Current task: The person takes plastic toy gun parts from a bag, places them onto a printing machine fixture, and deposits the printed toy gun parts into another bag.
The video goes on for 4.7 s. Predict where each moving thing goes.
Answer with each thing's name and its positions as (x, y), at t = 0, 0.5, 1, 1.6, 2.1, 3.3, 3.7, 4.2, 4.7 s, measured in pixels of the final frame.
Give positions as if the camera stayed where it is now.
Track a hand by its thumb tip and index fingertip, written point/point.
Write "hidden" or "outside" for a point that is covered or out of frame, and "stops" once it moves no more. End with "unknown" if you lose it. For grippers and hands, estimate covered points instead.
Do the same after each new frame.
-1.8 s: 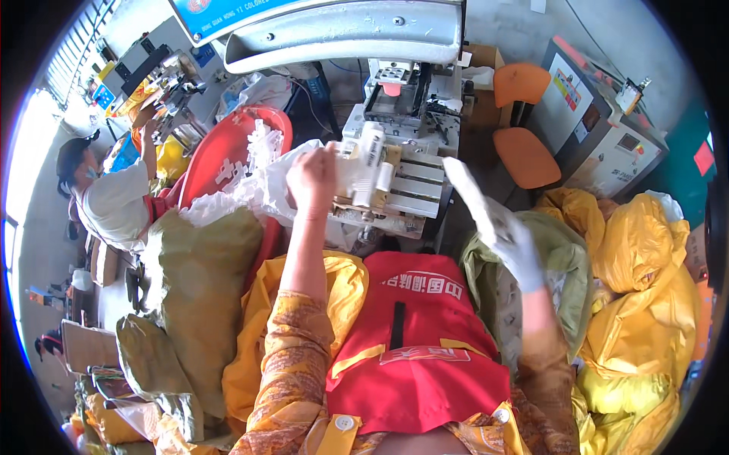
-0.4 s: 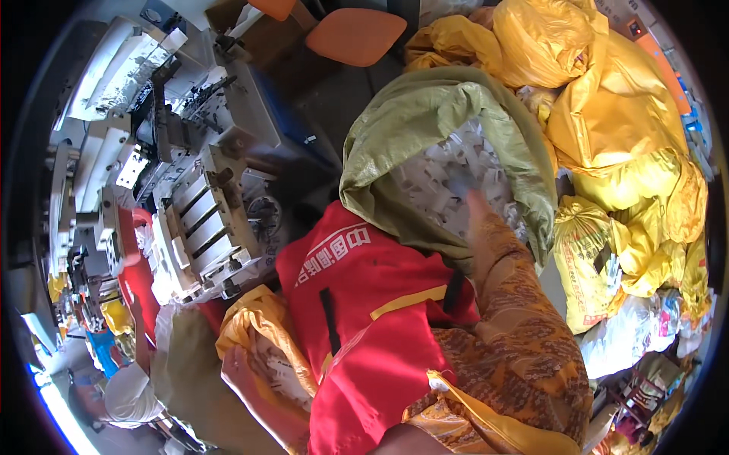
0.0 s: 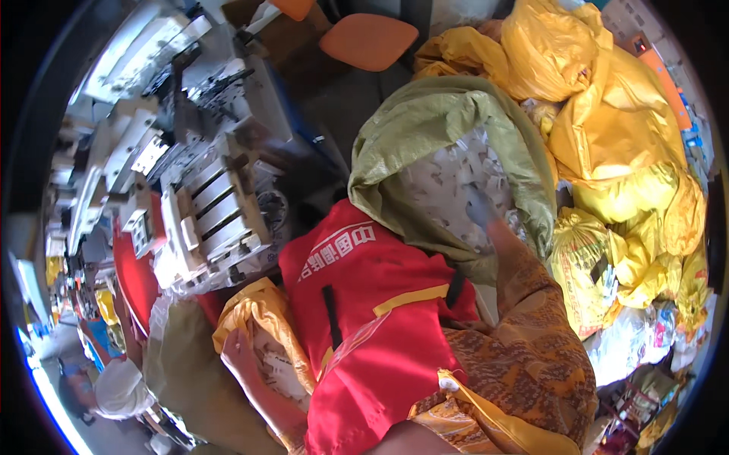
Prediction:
white plastic toy gun part: (178, 239) (178, 239) (165, 241) (278, 369) hidden hidden hidden hidden hidden
white plastic toy gun part: hidden (472, 170) (256, 146) (180, 240) (186, 234) stops
left hand: (240, 332)/(239, 329) (216, 306)/(214, 304) (140, 247)/(151, 249) (231, 371)/(234, 371) (236, 341)/(237, 342) (249, 325)/(248, 324) (248, 325)/(248, 325) (243, 323)/(242, 324) (179, 281)/(170, 277)
right hand: (471, 199)/(466, 181) (480, 180)/(481, 181) (281, 177)/(265, 143) (238, 263)/(208, 255) (475, 154)/(487, 143) (434, 190)/(446, 179) (451, 180)/(452, 166) (471, 197)/(471, 185) (465, 209)/(460, 194)

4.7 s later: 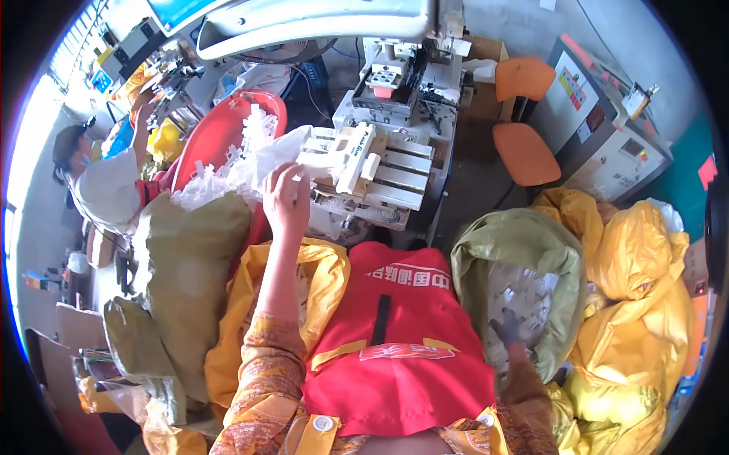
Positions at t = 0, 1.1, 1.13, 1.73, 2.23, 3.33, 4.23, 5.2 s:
white plastic toy gun part: (349, 158) (349, 158) (349, 158) (349, 158) (331, 150) hidden hidden hidden
white plastic toy gun part: hidden (468, 307) (467, 308) (490, 292) (469, 190) (352, 160) stops
left hand: (301, 181)/(297, 171) (302, 182)/(300, 174) (303, 182)/(300, 174) (305, 173)/(302, 162) (306, 131)/(297, 151) (278, 256)/(272, 259) (294, 250)/(292, 250) (330, 145)/(325, 154)
right hand: (498, 321)/(503, 308) (472, 325)/(472, 319) (471, 325)/(471, 318) (493, 310)/(490, 304) (478, 228)/(478, 202) (512, 313)/(519, 309) (495, 313)/(495, 315) (520, 252)/(513, 234)

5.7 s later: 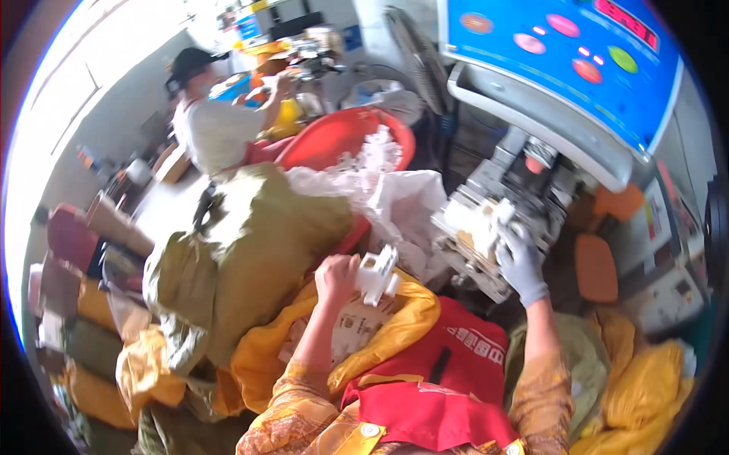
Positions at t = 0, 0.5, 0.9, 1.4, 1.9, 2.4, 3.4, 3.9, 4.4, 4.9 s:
white plastic toy gun part: (489, 225) (482, 226) (482, 226) (482, 226) (482, 226) (482, 226) (374, 285) hidden hidden hidden
left hand: (355, 256)/(348, 267) (343, 291)/(336, 296) (375, 298)/(368, 297) (352, 293)/(348, 293) (374, 292)/(367, 294) (391, 280)/(385, 280) (349, 266)/(339, 275) (339, 293)/(329, 296) (354, 288)/(348, 290) (374, 293)/(367, 289)
right hand: (501, 247)/(496, 226) (558, 330)/(565, 320) (533, 370)/(534, 370) (568, 384)/(569, 378) (515, 403)/(524, 402) (517, 408)/(526, 406) (497, 240)/(496, 222) (488, 244)/(494, 229) (532, 367)/(535, 363) (527, 388)/(536, 388)

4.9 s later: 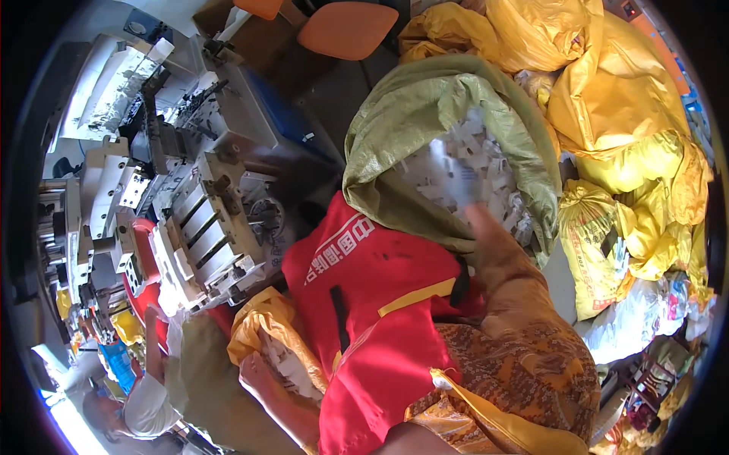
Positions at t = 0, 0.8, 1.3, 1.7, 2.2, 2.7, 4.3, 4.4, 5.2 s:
white plastic toy gun part: (172, 268) (172, 268) (172, 268) (172, 268) (172, 268) (172, 268) (233, 354) (255, 362) hidden
white plastic toy gun part: hidden hidden hidden hidden (411, 222) (412, 212) (165, 275) (163, 275) (171, 281)
left hand: (256, 352)/(254, 352) (252, 349)/(250, 348) (249, 349)/(248, 350) (261, 358)/(261, 360) (222, 334)/(224, 334) (217, 315)/(220, 316) (215, 361)/(226, 368) (234, 370)/(244, 377) (239, 366)/(244, 368)
right hand: (441, 173)/(449, 160) (464, 179)/(469, 164) (444, 172)/(444, 155) (476, 173)/(475, 156) (429, 236)/(429, 229) (431, 230)/(428, 225) (186, 262)/(164, 262) (189, 264)/(166, 261) (412, 165)/(409, 158)

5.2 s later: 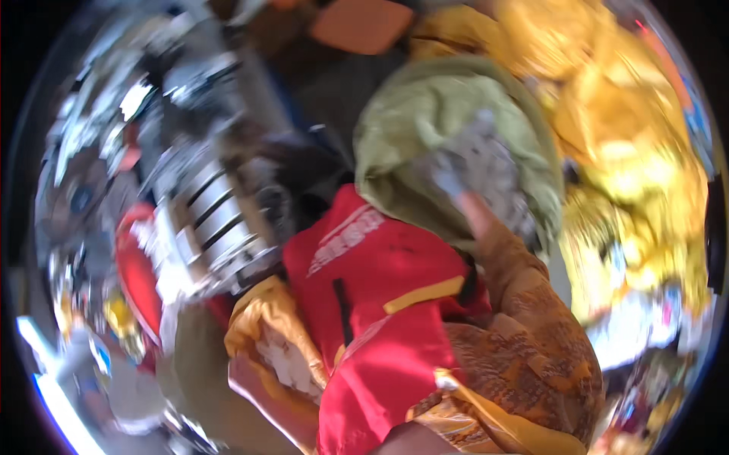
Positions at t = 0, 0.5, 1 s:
left hand: (240, 353)/(245, 355) (257, 359)/(262, 360) (268, 344)/(272, 347)
right hand: (431, 167)/(429, 160) (402, 174)/(399, 166) (458, 170)/(456, 162)

